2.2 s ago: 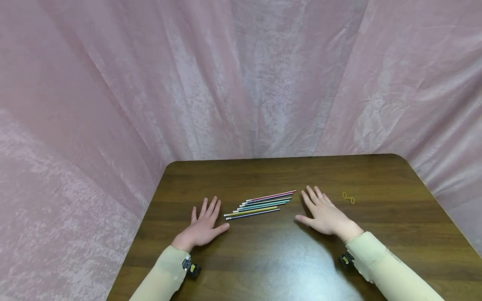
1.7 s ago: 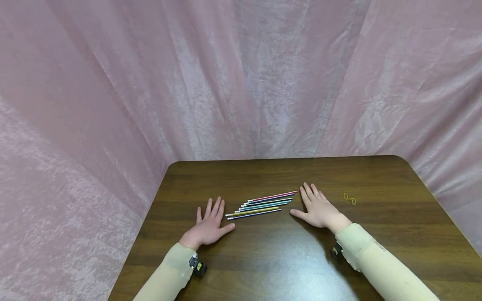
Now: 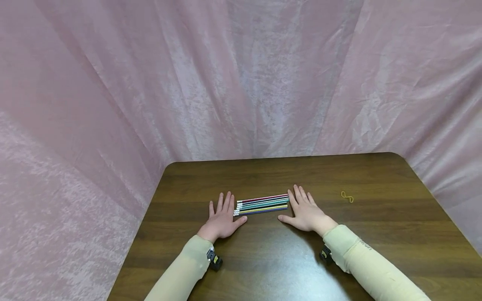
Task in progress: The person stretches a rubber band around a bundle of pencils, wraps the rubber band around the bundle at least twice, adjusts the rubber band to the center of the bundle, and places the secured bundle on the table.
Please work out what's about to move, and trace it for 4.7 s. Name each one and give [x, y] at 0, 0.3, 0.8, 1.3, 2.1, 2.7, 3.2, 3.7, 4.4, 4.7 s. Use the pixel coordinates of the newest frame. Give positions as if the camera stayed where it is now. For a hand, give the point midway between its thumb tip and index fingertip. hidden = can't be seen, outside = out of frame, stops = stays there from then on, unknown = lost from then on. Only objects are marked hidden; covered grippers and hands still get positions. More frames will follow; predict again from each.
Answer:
left hand: [238, 205] [239, 204] [240, 203] [241, 203] [239, 204] [238, 204] [252, 202] [255, 208] stops
right hand: [282, 202] [280, 204] [279, 206] [279, 208] [280, 209] [282, 208] [273, 206] [270, 207] stops

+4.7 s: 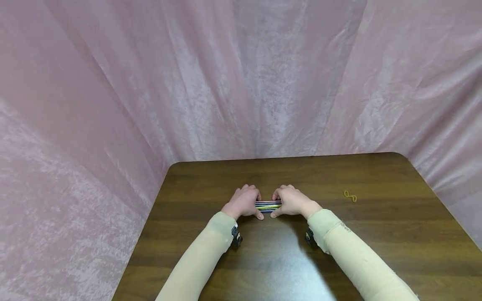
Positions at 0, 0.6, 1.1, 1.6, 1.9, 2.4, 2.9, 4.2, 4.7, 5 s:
bundle of colored pencils: [267, 207] [267, 208] [267, 209] [266, 202] [264, 199] stops
left hand: [259, 209] [258, 212] [258, 214] [260, 204] [259, 198] [257, 196] [260, 198] [254, 192] stops
right hand: [270, 208] [271, 211] [271, 213] [272, 205] [273, 203] [273, 199] [277, 197] [283, 195] stops

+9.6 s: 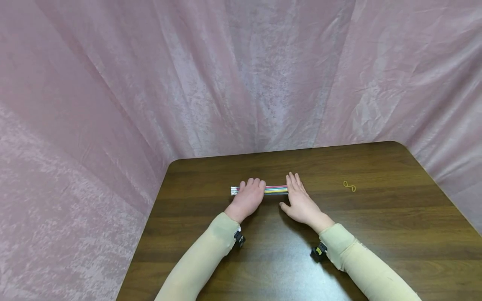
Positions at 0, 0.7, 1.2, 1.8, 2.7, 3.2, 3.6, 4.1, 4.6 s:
yellow rubber band: [349, 186] [349, 186] [349, 186] [350, 186] [350, 186] [349, 185] [338, 186] [310, 192] [299, 195]
left hand: [258, 188] [255, 188] [251, 190] [252, 193] [254, 192] [255, 193] [257, 192] [265, 191] [267, 193]
right hand: [281, 189] [290, 187] [313, 183] [338, 182] [353, 186] [350, 185] [340, 185] [311, 188] [297, 190]

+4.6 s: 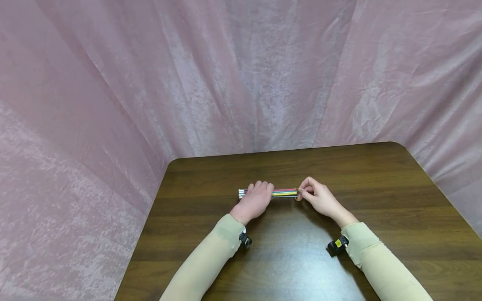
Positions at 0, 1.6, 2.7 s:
yellow rubber band: [298, 195] [284, 190] hidden
right hand: [297, 190] [283, 195] unknown

